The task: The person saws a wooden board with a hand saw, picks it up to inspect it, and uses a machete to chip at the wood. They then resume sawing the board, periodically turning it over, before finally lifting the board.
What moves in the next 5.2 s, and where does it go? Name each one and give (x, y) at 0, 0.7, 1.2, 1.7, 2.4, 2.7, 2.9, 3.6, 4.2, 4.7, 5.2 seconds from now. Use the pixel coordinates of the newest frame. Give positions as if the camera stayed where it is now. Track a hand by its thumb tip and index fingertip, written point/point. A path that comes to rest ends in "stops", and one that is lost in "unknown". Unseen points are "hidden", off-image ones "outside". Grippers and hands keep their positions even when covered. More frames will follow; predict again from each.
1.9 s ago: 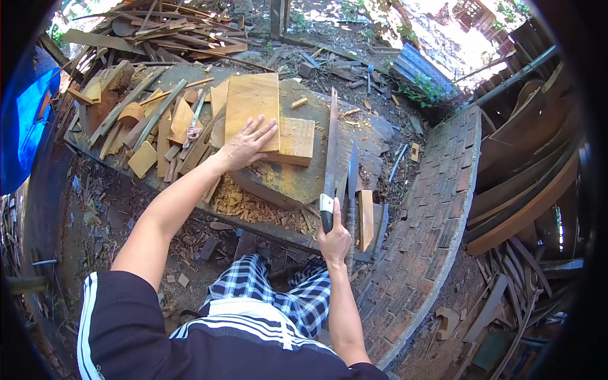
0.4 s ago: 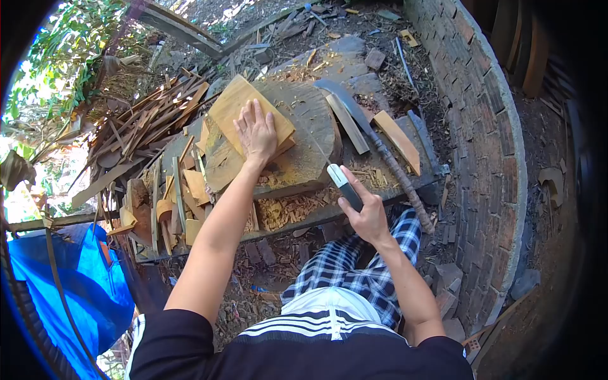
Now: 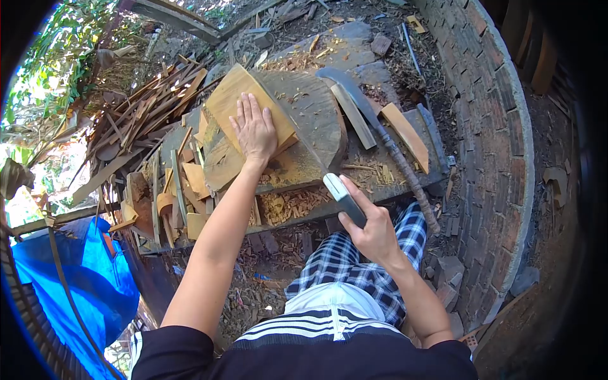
hand saw with black and white handle: (314, 158) (300, 137) (328, 167) (329, 180) (332, 193) (324, 180) (324, 179) (322, 186) (327, 185) (316, 168) (362, 172)
right hand: (344, 218)/(347, 176) (325, 194)/(327, 155) (350, 221)/(354, 180) (350, 239)/(353, 198) (347, 248)/(352, 207) (341, 239)/(347, 200) (345, 242)/(348, 201) (343, 244)/(347, 204) (345, 243)/(350, 202) (337, 228)/(338, 188) (379, 231)/(385, 195)

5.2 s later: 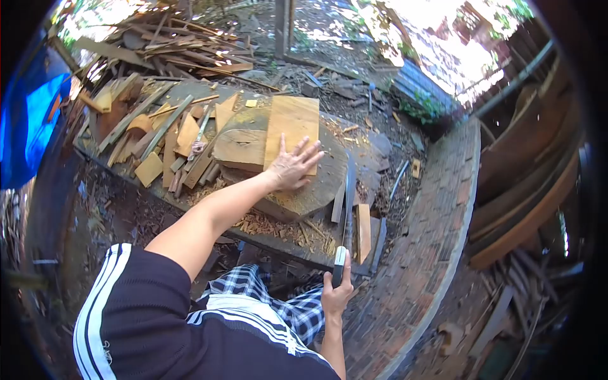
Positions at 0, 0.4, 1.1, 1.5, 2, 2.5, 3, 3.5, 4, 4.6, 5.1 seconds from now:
flat yellow wooden board: (293, 133) (283, 137) (147, 190) (156, 182) (246, 158) (244, 159) (265, 157) (270, 151) (270, 148) (270, 141) (271, 141)
hand saw with black and white handle: (345, 228) (335, 213) (322, 188) (328, 187) (327, 188) (323, 188) (335, 204) (318, 221) (292, 178) (297, 167) (298, 166)
left hand: (314, 173)/(321, 151) (270, 167)/(288, 149) (138, 215)/(133, 209) (147, 215)/(140, 203) (214, 184)/(223, 172) (194, 171)/(199, 169) (243, 103)/(245, 111) (264, 109)/(258, 100) (282, 151)/(285, 134) (283, 138)/(280, 122) unknown
right hand: (329, 273)/(351, 250) (325, 269)/(341, 243) (313, 244)/(329, 218) (312, 240)/(326, 218) (323, 240)/(332, 214) (322, 245)/(333, 215) (327, 245)/(342, 219) (308, 266)/(326, 239) (287, 233)/(303, 207) (301, 224)/(312, 193) (299, 221)/(310, 191)

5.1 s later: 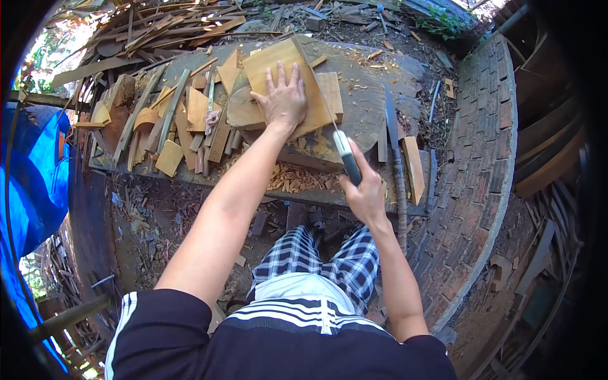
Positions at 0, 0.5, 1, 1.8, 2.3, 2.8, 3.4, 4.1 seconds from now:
hand saw with black and white handle: (330, 112) (330, 109) (326, 115) (335, 138) (335, 128) (329, 120) (339, 157) (356, 163)
right hand: (346, 177)/(352, 139) (345, 166)/(350, 129) (337, 180)/(345, 142) (346, 203)/(356, 167) (340, 191)/(354, 152) (338, 182)/(349, 144) (344, 218)/(356, 182) (356, 217)/(370, 182)

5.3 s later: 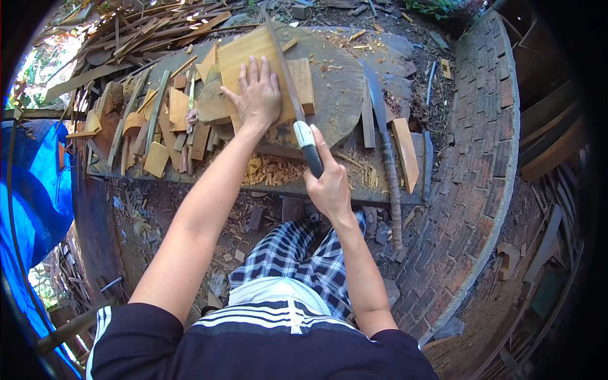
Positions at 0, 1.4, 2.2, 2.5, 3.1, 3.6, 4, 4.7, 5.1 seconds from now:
hand saw with black and white handle: (294, 99) (306, 129) (300, 106) (288, 89) (313, 88) (294, 107) (308, 94) (259, 52) (297, 102)
right hand: (311, 171)/(319, 124) (321, 203)/(330, 159) (318, 174)/(323, 128) (314, 153)/(315, 110) (332, 171)/(335, 122) (319, 183)/(321, 137) (331, 176)/(334, 127) (286, 104)/(281, 64) (321, 170)/(318, 120)

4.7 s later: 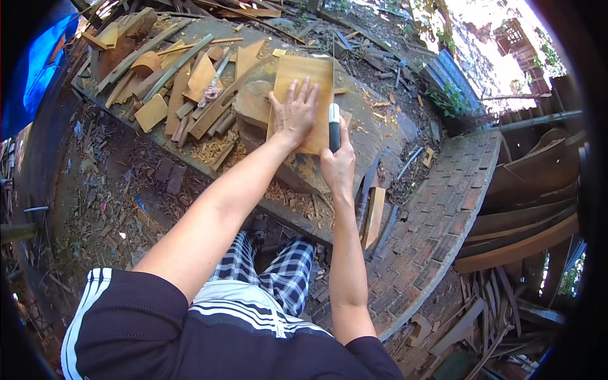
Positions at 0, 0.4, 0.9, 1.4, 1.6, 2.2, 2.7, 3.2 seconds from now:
hand saw with black and white handle: (333, 93) (336, 149) (331, 118) (333, 96) (332, 122) (331, 123) (340, 126) (366, 147)
left hand: (314, 102)/(315, 84) (313, 104)/(314, 85) (313, 104)/(313, 86) (312, 102)/(313, 85) (310, 100)/(310, 82) (311, 108)/(312, 89) (311, 106)/(312, 88) (297, 107)/(293, 86)
right hand: (329, 147)/(342, 113) (328, 210)/(345, 172) (320, 181)/(339, 147) (321, 150)/(341, 119) (316, 186)/(339, 152) (316, 188)/(338, 154) (319, 184)/(344, 154) (344, 196)/(367, 177)

